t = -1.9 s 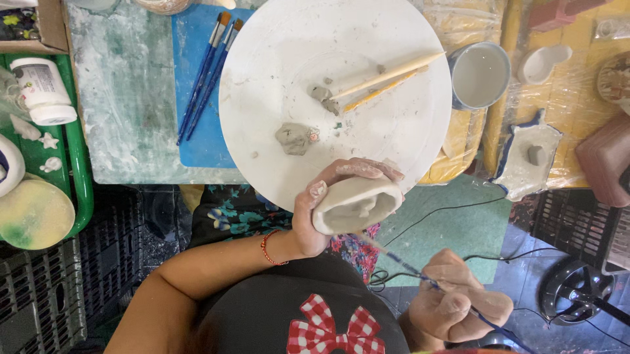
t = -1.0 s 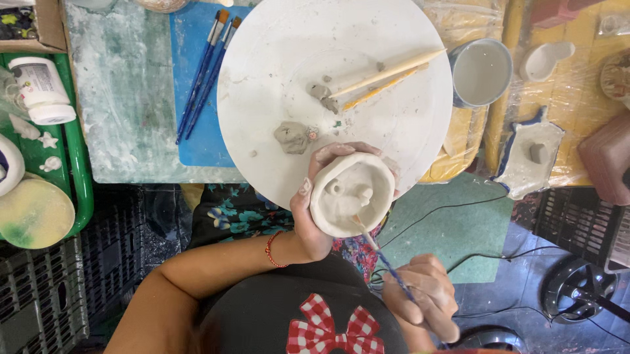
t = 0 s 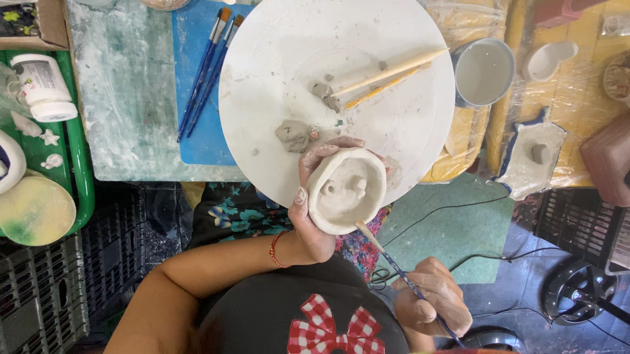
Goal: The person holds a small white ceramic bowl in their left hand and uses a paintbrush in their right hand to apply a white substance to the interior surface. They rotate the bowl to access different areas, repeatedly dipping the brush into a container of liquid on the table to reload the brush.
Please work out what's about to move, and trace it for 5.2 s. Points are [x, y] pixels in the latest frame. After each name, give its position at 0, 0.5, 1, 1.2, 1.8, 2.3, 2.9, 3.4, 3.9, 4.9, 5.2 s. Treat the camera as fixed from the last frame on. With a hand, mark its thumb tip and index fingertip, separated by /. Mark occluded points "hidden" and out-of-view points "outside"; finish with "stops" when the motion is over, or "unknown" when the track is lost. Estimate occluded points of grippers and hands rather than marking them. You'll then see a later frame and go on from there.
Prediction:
small white clay bowl: [348, 192] [362, 203] [363, 212] [362, 211] [364, 210] [362, 209] [362, 208] [362, 208] [356, 201] [357, 263] [352, 249]
thin blue paintbrush with clay-coated tip: [411, 285] [440, 254] [439, 237] [436, 242] [439, 244] [455, 252] [457, 249] [471, 249] [474, 262] [490, 262] [491, 260]
left hand: [302, 187]/[336, 149] [332, 201]/[370, 175] [335, 208]/[376, 187] [333, 208]/[376, 189] [335, 204]/[378, 187] [333, 204]/[377, 187] [331, 193]/[375, 185] [330, 191]/[376, 183] [316, 189]/[365, 165] [281, 266]/[361, 216] [287, 244]/[357, 200]
right hand: [429, 311]/[413, 286] [486, 249]/[464, 249] [476, 233]/[461, 230] [474, 242]/[462, 236] [471, 243]/[462, 236] [477, 250]/[472, 244] [476, 246]/[467, 239] [505, 252]/[488, 245] [517, 282]/[540, 266] [523, 280]/[549, 266] [507, 252]/[550, 284]

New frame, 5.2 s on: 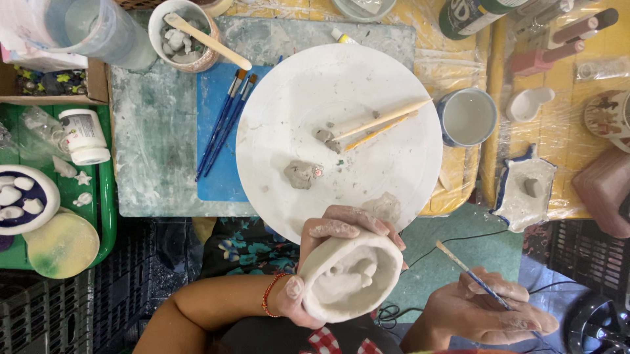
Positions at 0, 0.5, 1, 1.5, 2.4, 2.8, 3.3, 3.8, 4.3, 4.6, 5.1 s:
small white clay bowl: [350, 278] [363, 269] [354, 163] [374, 240] [352, 232] [344, 254] [234, 236] [240, 229] [323, 229] [327, 225] [321, 217]
thin blue paintbrush with clay-coated tip: [492, 293] [495, 303] [495, 301] [500, 306] [497, 297] [489, 288] [337, 220] [389, 165] [448, 213] [472, 264] [430, 276]
small gray clay tube piece: [305, 232] [305, 232] [305, 232] [305, 232] [305, 232] [305, 232] [319, 197] [333, 163] [308, 130] stops
left hand: [293, 274]/[355, 234] [355, 290]/[365, 214] [382, 189]/[371, 123] [342, 208]/[400, 200] [317, 211]/[370, 191] [288, 258]/[350, 211] [156, 249]/[225, 176] [169, 235]/[235, 180] [280, 216]/[325, 187] [284, 211]/[329, 188] [277, 207]/[321, 182]
right hand: [509, 285]/[549, 317] [526, 315]/[523, 300] [532, 320]/[512, 297] [499, 293]/[550, 336] [516, 309]/[505, 296] [509, 304]/[498, 282] [315, 244]/[327, 239] [336, 177]/[343, 157] [499, 277]/[435, 205] [453, 249]/[458, 245] [419, 256]/[428, 254]

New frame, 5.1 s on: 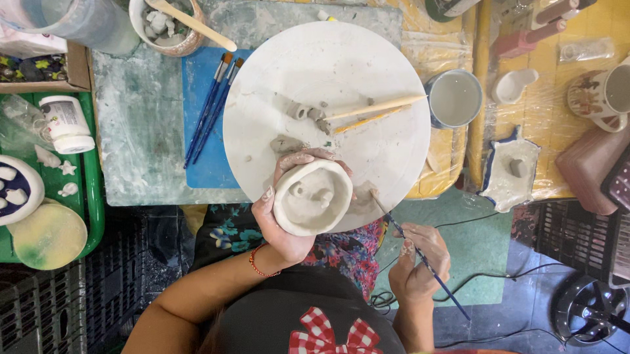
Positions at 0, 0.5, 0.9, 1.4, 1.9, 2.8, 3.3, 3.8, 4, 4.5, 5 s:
thin blue paintbrush with clay-coated tip: [420, 255] [419, 254] [426, 256] [419, 250] [501, 133] [423, 247] [426, 244] [427, 244] [436, 254] [429, 249] [416, 259]
right hand: [409, 236]/[418, 234] [409, 240]/[415, 237] [415, 241]/[424, 237] [400, 234]/[407, 232] [487, 127]/[489, 126] [415, 236]/[425, 237] [415, 232]/[425, 234] [413, 232]/[423, 232] [414, 235]/[425, 235] [412, 233]/[424, 233] [404, 248]/[415, 246]

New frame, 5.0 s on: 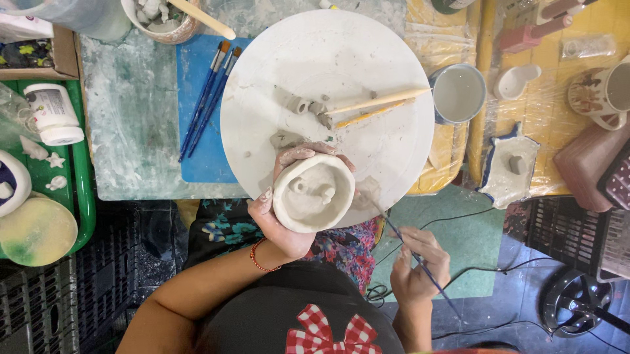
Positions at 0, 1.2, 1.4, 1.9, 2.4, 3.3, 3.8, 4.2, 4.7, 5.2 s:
small white clay bowl: [313, 193] [314, 193] [314, 193] [315, 194] [316, 195] [316, 194] [316, 194] [329, 200] [334, 207] [332, 207]
thin blue paintbrush with clay-coated tip: [414, 256] [413, 261] [414, 266] [412, 253] [417, 255] [418, 263] [438, 270] [421, 253] [436, 233] [408, 228]
left hand: [267, 189]/[313, 157] [267, 190]/[314, 159] [268, 190]/[313, 158] [269, 190]/[314, 158] [267, 191]/[314, 160] [270, 191]/[314, 159] [271, 191]/[317, 160] [285, 182]/[335, 161] [296, 182]/[346, 174] [296, 184]/[344, 166]
right hand: [402, 244]/[413, 242] [399, 243]/[410, 243] [396, 243]/[406, 242] [397, 237]/[402, 233] [403, 235]/[413, 234] [399, 243]/[407, 241] [425, 254]/[428, 246] [415, 244]/[421, 240] [422, 231]/[427, 221] [391, 223]/[401, 218]

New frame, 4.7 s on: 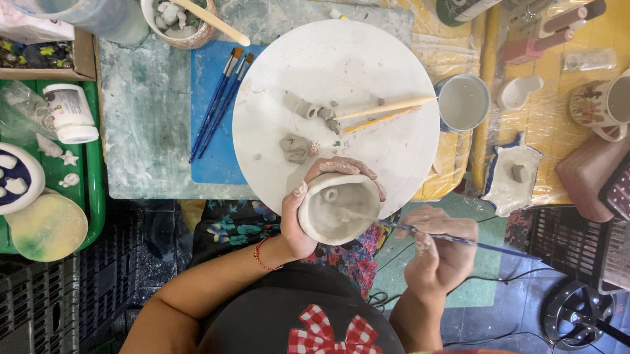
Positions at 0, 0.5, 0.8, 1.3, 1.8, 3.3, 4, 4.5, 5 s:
thin blue paintbrush with clay-coated tip: [440, 236] [413, 230] [422, 229] [428, 251] [434, 251] [412, 279] [421, 286] [404, 285] [432, 281]
left hand: [303, 183]/[352, 176] [302, 185]/[350, 169] [300, 184]/[347, 174] [304, 184]/[348, 179] [303, 186]/[351, 176] [309, 194]/[355, 183] stops
right hand: [426, 234]/[432, 224] [395, 225]/[405, 220] [398, 223]/[410, 216] [415, 244]/[416, 237] [408, 232]/[413, 229] [387, 242]/[402, 246] [396, 255]/[413, 257] [387, 250]/[401, 259] [410, 256]/[412, 264]

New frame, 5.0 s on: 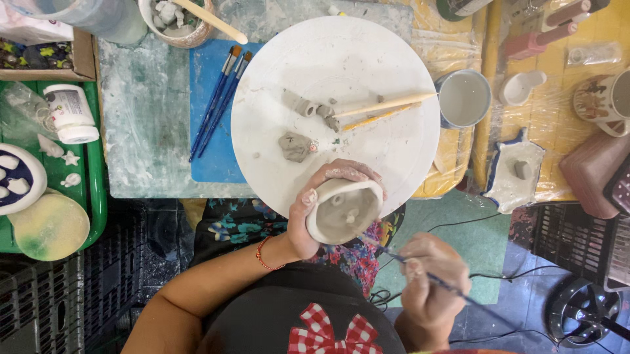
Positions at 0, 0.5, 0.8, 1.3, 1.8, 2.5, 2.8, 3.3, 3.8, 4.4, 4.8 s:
thin blue paintbrush with clay-coated tip: [433, 278] [445, 247] [440, 262] [452, 266] [446, 231] [457, 260] [465, 273] [428, 278] [440, 235] [423, 208] [422, 203]
left hand: [310, 189]/[359, 182] [311, 183]/[360, 181] [310, 181]/[362, 179] [309, 174]/[363, 176] [311, 169]/[367, 178] [312, 170]/[370, 179] [312, 164]/[367, 169] [315, 164]/[367, 165] [325, 174]/[377, 185] [328, 176]/[376, 182] [329, 177]/[378, 182]
right hand: [411, 253]/[413, 262] [415, 227]/[424, 231] [410, 228]/[424, 233] [440, 252]/[434, 254] [415, 226]/[418, 221] [425, 233]/[430, 235] [445, 254]/[439, 260] [405, 245]/[416, 250] [435, 229]/[440, 225] [422, 203]/[426, 205] [419, 198]/[426, 200]

